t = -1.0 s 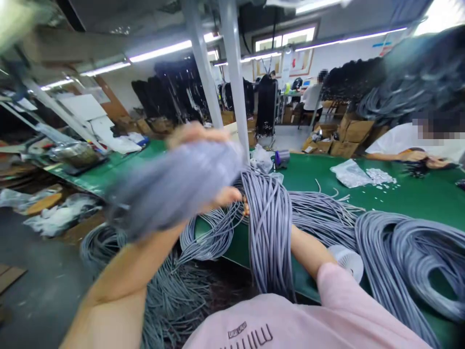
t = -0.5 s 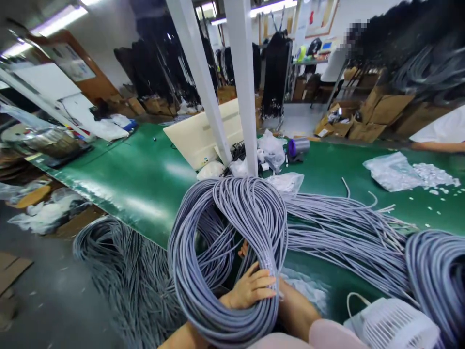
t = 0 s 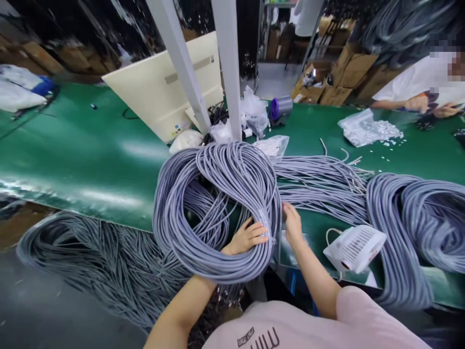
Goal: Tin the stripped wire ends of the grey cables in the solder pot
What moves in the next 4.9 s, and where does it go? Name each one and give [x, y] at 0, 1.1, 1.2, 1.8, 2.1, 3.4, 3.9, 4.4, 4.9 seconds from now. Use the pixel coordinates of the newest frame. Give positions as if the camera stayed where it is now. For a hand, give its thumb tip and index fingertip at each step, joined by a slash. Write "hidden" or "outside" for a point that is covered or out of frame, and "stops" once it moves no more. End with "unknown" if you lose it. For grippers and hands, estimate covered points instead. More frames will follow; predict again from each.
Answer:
loose bunch of grey cables: [418, 208] [418, 208] [418, 208] [405, 215] [438, 254] [445, 273] [424, 253] [425, 259] [450, 267]
left hand: [256, 238]/[265, 238] outside outside/[280, 347] outside/[420, 339] outside outside outside outside outside

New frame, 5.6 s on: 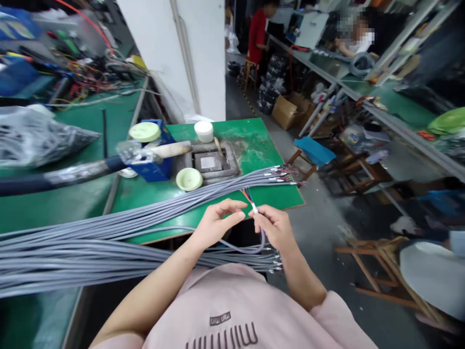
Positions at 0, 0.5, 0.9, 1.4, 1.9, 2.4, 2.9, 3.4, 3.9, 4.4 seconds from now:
single grey cable with stripped ends: [261, 228] [240, 236] [236, 240] [242, 239] [241, 238] [236, 237] [236, 235] [239, 234] [237, 234] [243, 229]
left hand: [243, 214]/[246, 208] [205, 212]/[207, 212] [199, 216]/[201, 216] [209, 212]/[207, 212] [206, 208]/[208, 207] [205, 209]/[206, 207] [205, 206]/[205, 207] [212, 208]/[210, 207] [208, 205]/[207, 206] [212, 207]/[212, 208]
right hand: [253, 215]/[249, 219] [218, 226]/[214, 231] [213, 227]/[210, 233] [215, 221]/[214, 228] [214, 220]/[212, 228] [213, 221]/[211, 229] [216, 218]/[213, 224] [219, 217]/[215, 222] [217, 218]/[213, 224] [215, 217]/[217, 204]

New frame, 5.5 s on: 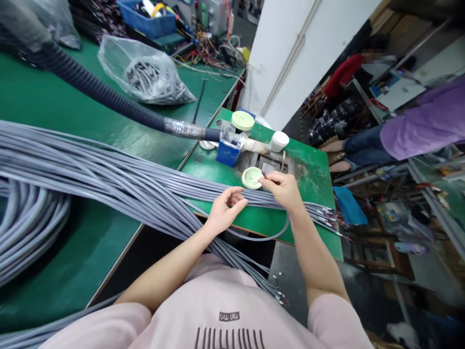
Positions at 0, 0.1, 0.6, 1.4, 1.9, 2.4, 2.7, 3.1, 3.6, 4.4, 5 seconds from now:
single grey cable with stripped ends: [286, 221] [284, 223] [285, 218] [281, 214] [288, 198] [287, 198] [288, 198] [286, 198] [286, 222] [281, 251] [278, 249]
left hand: [247, 200]/[244, 190] [252, 197]/[249, 189] [264, 200]/[260, 205] [249, 211]/[247, 213] [249, 211]/[247, 213] [250, 210]/[247, 213] [249, 211]/[247, 213] [249, 211]/[247, 213] [261, 210]/[259, 206] [273, 217]/[281, 221] [277, 233]/[278, 232]
right hand: [259, 179]/[266, 189] [257, 183]/[264, 195] [261, 180]/[261, 187] [251, 177]/[253, 182] [276, 167]/[276, 169] [274, 168]/[274, 170] [275, 167]/[275, 169] [273, 169]/[274, 171] [279, 194]/[282, 205] [270, 229]/[265, 227] [270, 219]/[268, 217]

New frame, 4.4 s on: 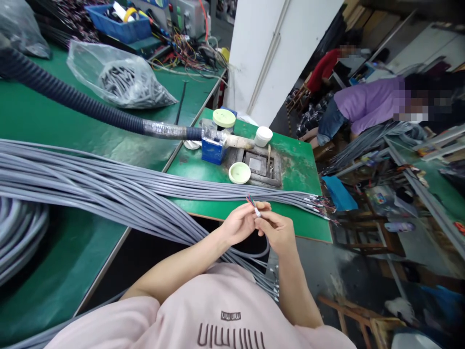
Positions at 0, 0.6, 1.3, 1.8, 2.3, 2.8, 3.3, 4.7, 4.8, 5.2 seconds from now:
single grey cable with stripped ends: [267, 238] [263, 236] [256, 233] [250, 228] [294, 191] [271, 172] [258, 174] [269, 164] stops
left hand: [257, 206]/[265, 210] [262, 221]/[264, 221] [254, 215]/[257, 216] [244, 203]/[248, 202] [237, 205]/[241, 203] [220, 193]/[223, 195] [219, 191]/[220, 193] stops
right hand: [255, 219]/[251, 218] [253, 208]/[252, 207] [248, 200]/[248, 202] [262, 208]/[252, 200] [278, 181]/[270, 174] [249, 161]/[246, 164] [238, 162]/[238, 167] unknown

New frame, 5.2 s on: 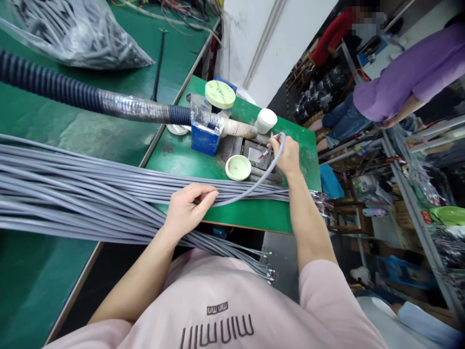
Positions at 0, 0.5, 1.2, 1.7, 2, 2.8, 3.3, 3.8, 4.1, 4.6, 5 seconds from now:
single grey cable with stripped ends: [276, 159] [274, 257] [270, 269] [267, 264] [264, 257] [262, 253] [263, 259] [264, 255] [264, 253] [282, 230] [286, 191]
left hand: [216, 194]/[217, 194] [263, 216]/[264, 228] [268, 230]/[266, 240] [272, 235]/[265, 245] [261, 227]/[255, 227] [252, 219]/[247, 217] [253, 219]/[248, 220] [256, 225]/[250, 225] [258, 222]/[251, 224] [253, 218]/[248, 218] [233, 207]/[233, 207]
right hand: [272, 138]/[268, 143] [267, 247]/[259, 245] [268, 262]/[260, 265] [261, 242]/[254, 257] [257, 237]/[248, 244] [250, 236]/[243, 243] [254, 235]/[248, 238] [257, 223]/[256, 225] [259, 218]/[259, 221] [273, 194]/[273, 198] [269, 160]/[275, 165]

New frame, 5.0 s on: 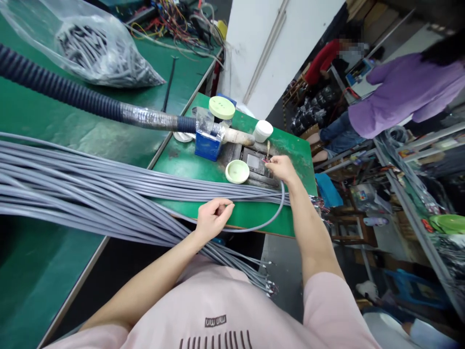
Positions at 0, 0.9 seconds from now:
single grey cable with stripped ends: [283, 194] [276, 187]

